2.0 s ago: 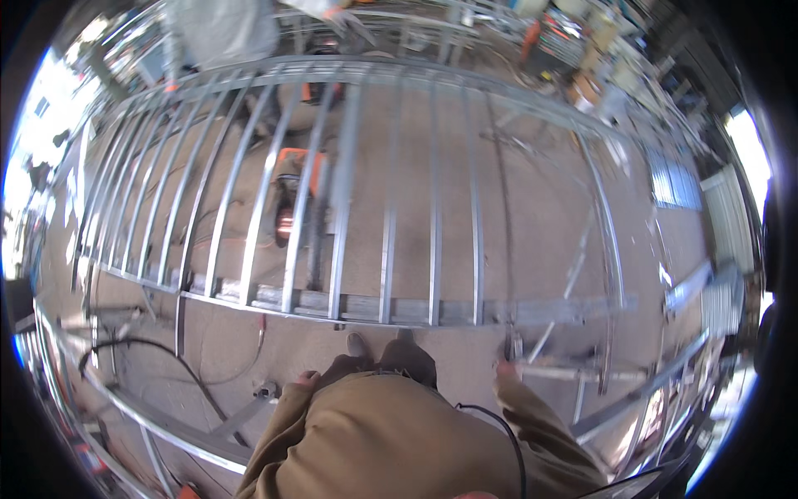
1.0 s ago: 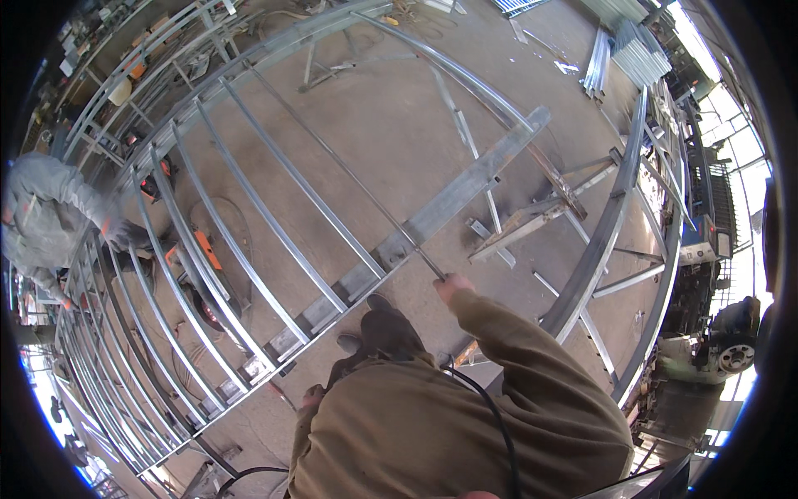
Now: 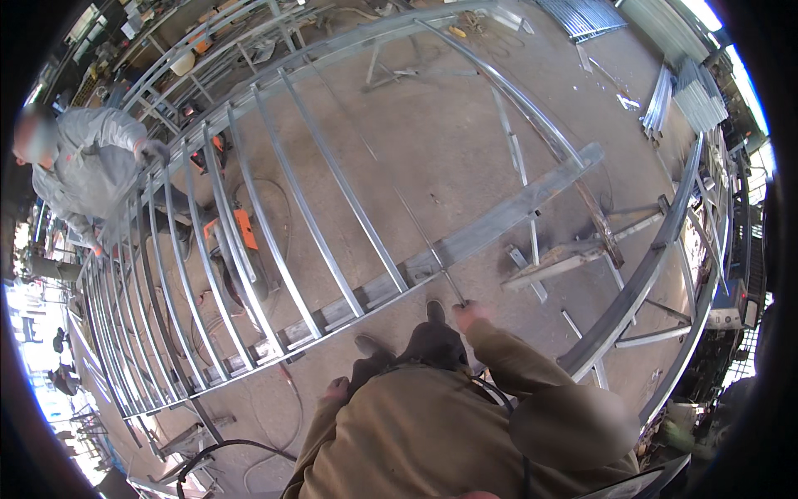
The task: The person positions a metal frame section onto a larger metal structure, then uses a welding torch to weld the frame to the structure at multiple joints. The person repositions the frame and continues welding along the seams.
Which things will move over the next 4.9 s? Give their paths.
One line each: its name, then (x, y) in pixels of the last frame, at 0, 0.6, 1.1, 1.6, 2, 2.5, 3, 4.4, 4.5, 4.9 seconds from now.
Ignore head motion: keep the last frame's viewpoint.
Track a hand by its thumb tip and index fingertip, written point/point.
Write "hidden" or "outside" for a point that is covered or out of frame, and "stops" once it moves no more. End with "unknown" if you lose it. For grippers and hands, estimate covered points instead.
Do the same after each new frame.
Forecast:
metal frame section with parallel bars: (152, 299) (186, 285) (165, 296) (154, 298) (153, 292) (156, 298) (164, 309) (170, 318) (177, 315) (166, 308)
left hand: (346, 377)/(345, 377) (396, 365)/(389, 365) (294, 357)/(292, 355) (254, 312)/(245, 308) (248, 307)/(244, 305) (339, 371)/(335, 368) (362, 384)/(364, 386) (240, 421)/(227, 428) (224, 418)/(210, 424) (229, 413)/(232, 421)
right hand: (454, 304)/(464, 306) (451, 321)/(449, 315) (459, 313)/(456, 313) (468, 318)/(469, 320) (473, 318)/(474, 321) (466, 315)/(469, 322) (458, 315)/(461, 321) (487, 289)/(492, 299) (491, 289)/(497, 295) (503, 282)/(509, 291)

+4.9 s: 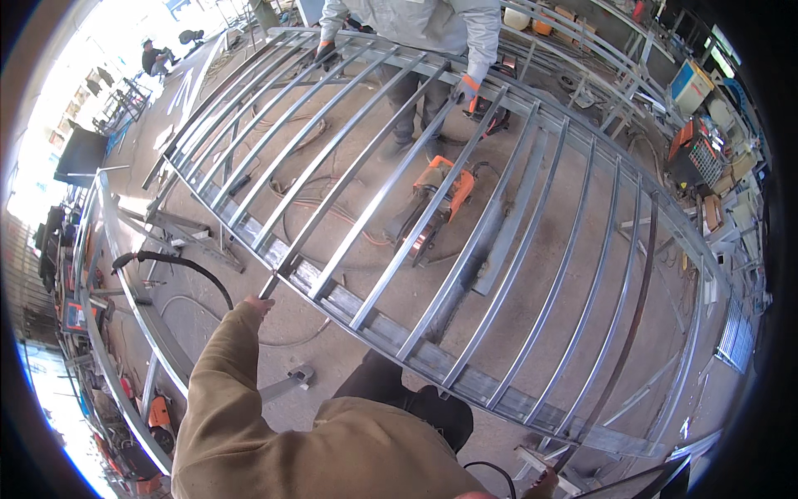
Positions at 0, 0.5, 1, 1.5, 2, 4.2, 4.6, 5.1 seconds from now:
metal frame section with parallel bars: (349, 168) (348, 168) (343, 164) (329, 210) (314, 253) hidden outside (481, 49)
left hand: (274, 303)/(267, 311) (267, 301)/(260, 308) (243, 318)/(236, 325) (215, 359)/(208, 364) (206, 372)/(202, 376) outside (507, 373)/(509, 354) (525, 371)/(516, 361)
right hand: (551, 462)/(547, 471) (554, 463)/(551, 472) (568, 492)/outside outside outside unknown

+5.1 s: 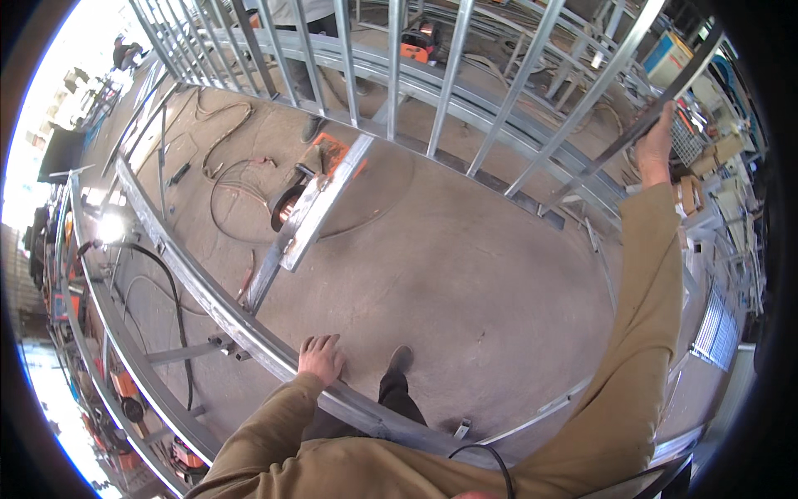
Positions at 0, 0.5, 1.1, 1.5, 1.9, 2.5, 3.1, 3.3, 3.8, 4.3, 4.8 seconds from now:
metal frame section with parallel bars: (249, 37) (289, 65) (337, 102) (292, 87) (289, 90) (230, 82) (239, 85) (244, 88) (245, 92) (242, 101) (222, 127)
left hand: (340, 356)/(334, 343) (328, 364)/(322, 358) (390, 281)/(387, 279) (388, 239)/(411, 238) (375, 208)/(386, 208) (331, 268)/(339, 271) (308, 305)/(313, 309) (307, 312)/(312, 315) (303, 332)/(308, 337) (310, 346)/(315, 347) (328, 383)/(333, 385)

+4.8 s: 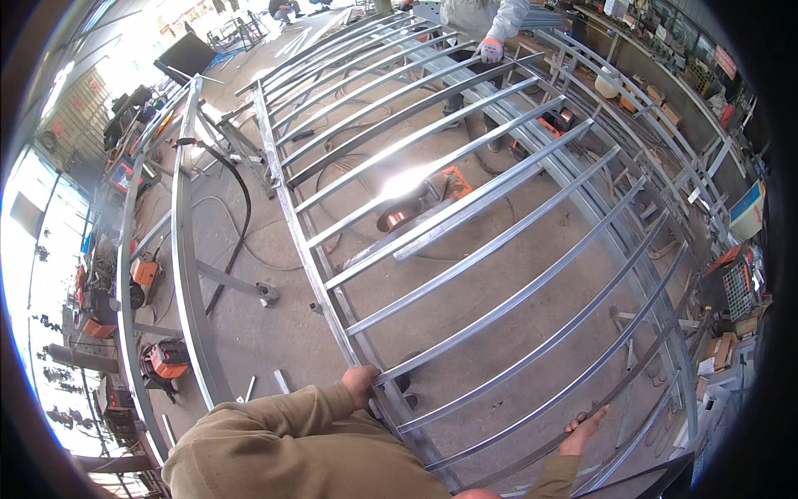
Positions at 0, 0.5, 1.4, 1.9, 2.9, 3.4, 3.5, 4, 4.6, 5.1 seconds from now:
metal frame section with parallel bars: (393, 119) (360, 142) (347, 164) (354, 151) (396, 146) stops
white and red welding torch with hose: (183, 141) (183, 141) (183, 141) (183, 141) (183, 141) (183, 141) (183, 141) (183, 141) (183, 141) (178, 176)
left hand: (377, 371)/(382, 374) (358, 372)/(361, 376) (357, 368)/(354, 378) (372, 368)/(356, 385) (296, 361)/(295, 362) (196, 286)/(179, 282) (196, 288)/(179, 287) (201, 303)/(183, 300) (164, 170)/(171, 178) (180, 173)/(185, 173)
right hand: (609, 408)/(596, 404) (595, 410)/(579, 407) (583, 403)/(569, 398) (580, 399)/(565, 401) (412, 408)/(428, 397) (284, 306)/(294, 300) (275, 292)/(285, 288) (242, 224)/(248, 223) (251, 164)/(259, 166) (230, 149)/(237, 154)

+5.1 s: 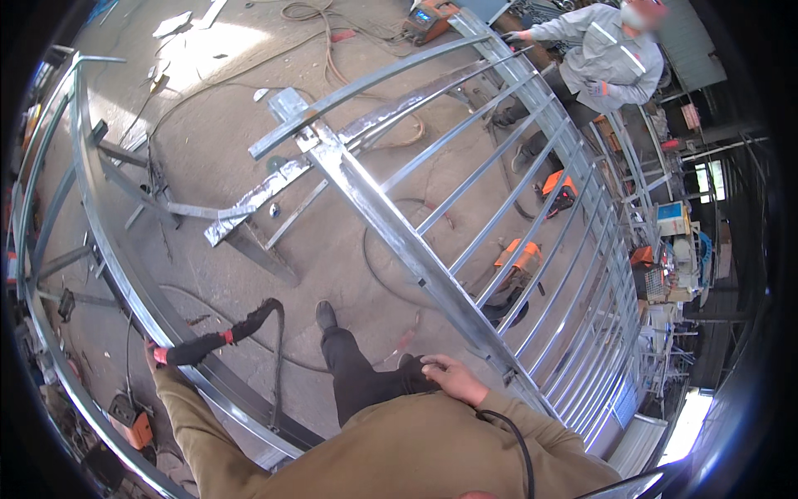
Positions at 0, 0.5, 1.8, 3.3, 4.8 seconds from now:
white and red welding torch with hose: (162, 356) (100, 359) (477, 219) (460, 207) (490, 246)
left hand: (146, 332)/(152, 326) (114, 366)/(112, 347) (491, 302)/(482, 293) (358, 364)/(353, 370) (361, 366)/(356, 372)
right hand: (425, 371)/(422, 363) (396, 361)/(393, 352) (481, 219)/(464, 228) (461, 208)/(450, 221) (495, 254)/(477, 254)

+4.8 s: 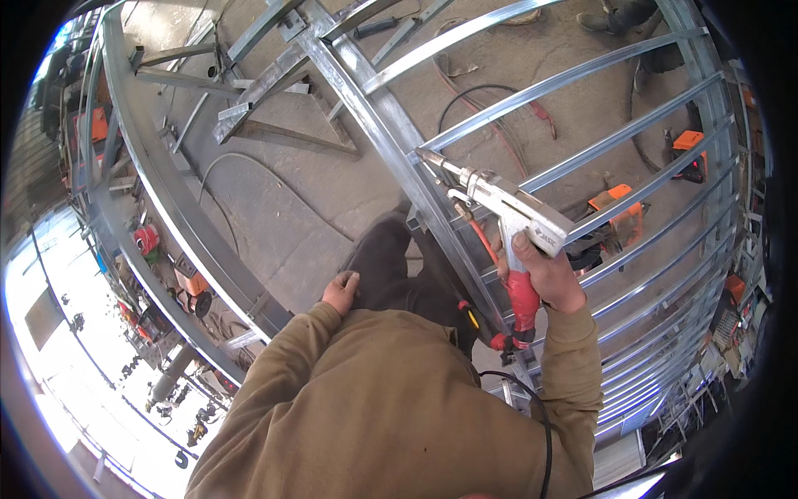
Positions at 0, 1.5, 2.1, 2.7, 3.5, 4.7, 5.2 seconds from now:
white and red welding torch with hose: (514, 218) (511, 219) (516, 223) (610, 259) (548, 280) (545, 280) (564, 293)
left hand: (358, 276)/(358, 279) (370, 291)/(369, 291) (373, 291)/(371, 294) (421, 320)/(422, 294) (428, 354)/(429, 341) (431, 354)/(435, 340) (434, 353)/(439, 343)
right hand: (514, 235)/(498, 218) (509, 232)/(497, 225) (512, 239)/(498, 235) (628, 292)/(583, 256) (548, 292)/(532, 286) (545, 294)/(530, 281) (563, 308)/(548, 294)

